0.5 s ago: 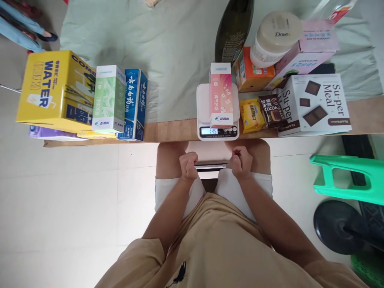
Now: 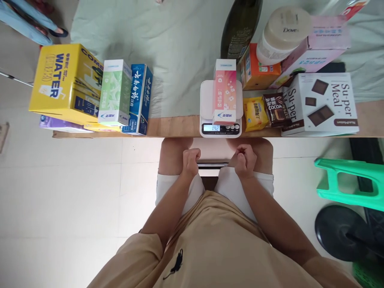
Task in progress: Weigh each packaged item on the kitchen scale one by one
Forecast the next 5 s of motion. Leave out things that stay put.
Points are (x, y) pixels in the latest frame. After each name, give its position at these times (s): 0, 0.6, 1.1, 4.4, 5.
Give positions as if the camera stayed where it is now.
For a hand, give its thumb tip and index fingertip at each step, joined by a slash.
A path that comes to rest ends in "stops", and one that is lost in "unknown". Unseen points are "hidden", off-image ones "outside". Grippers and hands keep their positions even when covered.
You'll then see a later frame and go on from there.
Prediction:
pink toothpaste box: (225, 90) (225, 90) (225, 90) (105, 87) (102, 82)
left hand: (202, 147)/(203, 147) (225, 150)/(222, 155) (215, 161)/(224, 156) (86, 129)/(99, 131) (129, 133)/(150, 131)
right hand: (239, 153)/(235, 150) (238, 153)/(236, 151) (240, 152)/(238, 150) (132, 136)/(129, 111) (242, 155)/(245, 139)

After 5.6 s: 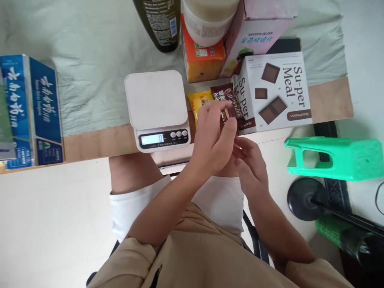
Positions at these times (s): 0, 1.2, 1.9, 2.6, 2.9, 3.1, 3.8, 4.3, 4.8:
brown cocoa snack packet: (226, 102) (148, 103) (154, 106) (154, 106) (154, 106) (154, 106) (151, 99) (49, 75) (68, 122)
left hand: (234, 117)/(234, 106) (155, 127)/(139, 75) (65, 129)/(93, 136) (114, 138)/(102, 160) (118, 138)/(106, 159) (120, 139)/(109, 160) (139, 146)/(133, 160) (141, 151)/(143, 160) (147, 155)/(147, 158)
right hand: (234, 159)/(235, 141) (196, 157)/(194, 148) (211, 148)/(203, 144) (208, 138)/(208, 153) (207, 141)/(208, 154) (195, 150)/(201, 157) (139, 112)/(144, 91) (45, 88)/(31, 57) (46, 109)/(61, 97)

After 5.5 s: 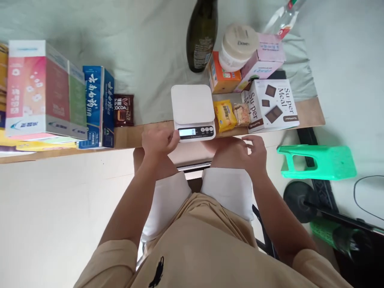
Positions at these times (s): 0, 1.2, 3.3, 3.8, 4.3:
yellow snack packet: (225, 114) (228, 106) (196, 107) stops
left hand: (175, 131)/(165, 144) (165, 129)/(163, 145) (164, 122)/(150, 138) stops
right hand: (236, 144)/(240, 140) (224, 119)/(229, 108) unknown

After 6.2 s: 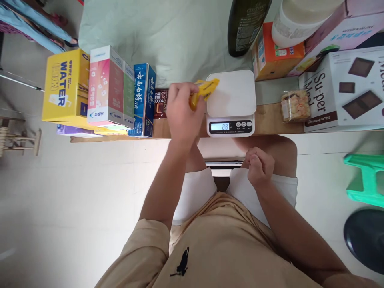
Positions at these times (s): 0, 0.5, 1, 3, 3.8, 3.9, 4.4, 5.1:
yellow snack packet: (204, 90) (163, 96) (167, 94) (160, 101) stops
clear-wrapped pastry: (295, 106) (295, 106) (295, 106) (301, 96) (262, 88) (248, 84) (232, 92) (232, 92)
left hand: (198, 97)/(198, 96) (163, 99)/(157, 97) (182, 101)/(172, 88) (308, 116)/(307, 106) (262, 109)/(254, 92) (254, 103)/(240, 90) (190, 96)/(189, 118) (195, 103)/(186, 124)
right hand: (249, 155)/(247, 166) (242, 152)/(242, 165) (241, 156)/(240, 167) (283, 136)/(293, 119) (269, 114)/(268, 95) (253, 108)/(252, 90) (286, 94)/(271, 101) (285, 90)/(276, 104)

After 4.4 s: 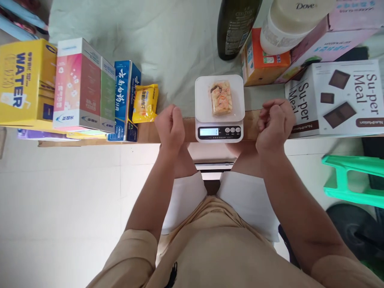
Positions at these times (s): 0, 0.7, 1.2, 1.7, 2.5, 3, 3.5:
clear-wrapped pastry: (221, 98) (221, 98) (221, 98) (221, 98) (178, 87) (135, 98) (135, 100)
left hand: (178, 102)/(177, 124) (184, 109)/(174, 130) (188, 108)/(174, 130) (158, 122)/(162, 149) (129, 134)/(140, 156) (117, 137)/(129, 158) (130, 139)/(142, 160)
right hand: (274, 103)/(259, 109) (273, 99)/(264, 112) (272, 101)/(265, 112) (248, 100)/(250, 101) (174, 96)/(170, 67) (121, 96)/(126, 85) unknown

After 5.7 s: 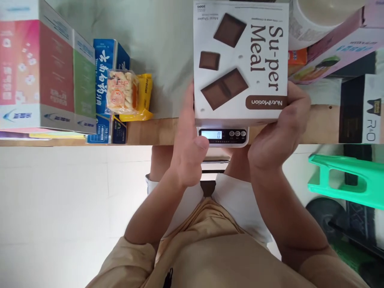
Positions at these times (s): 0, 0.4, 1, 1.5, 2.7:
white Super Meal box: (241, 62) (238, 72) stops
left hand: (203, 151)/(218, 75) (188, 127)/(192, 93) (184, 116)/(169, 135) (187, 116)/(171, 133) (173, 104)/(160, 135)

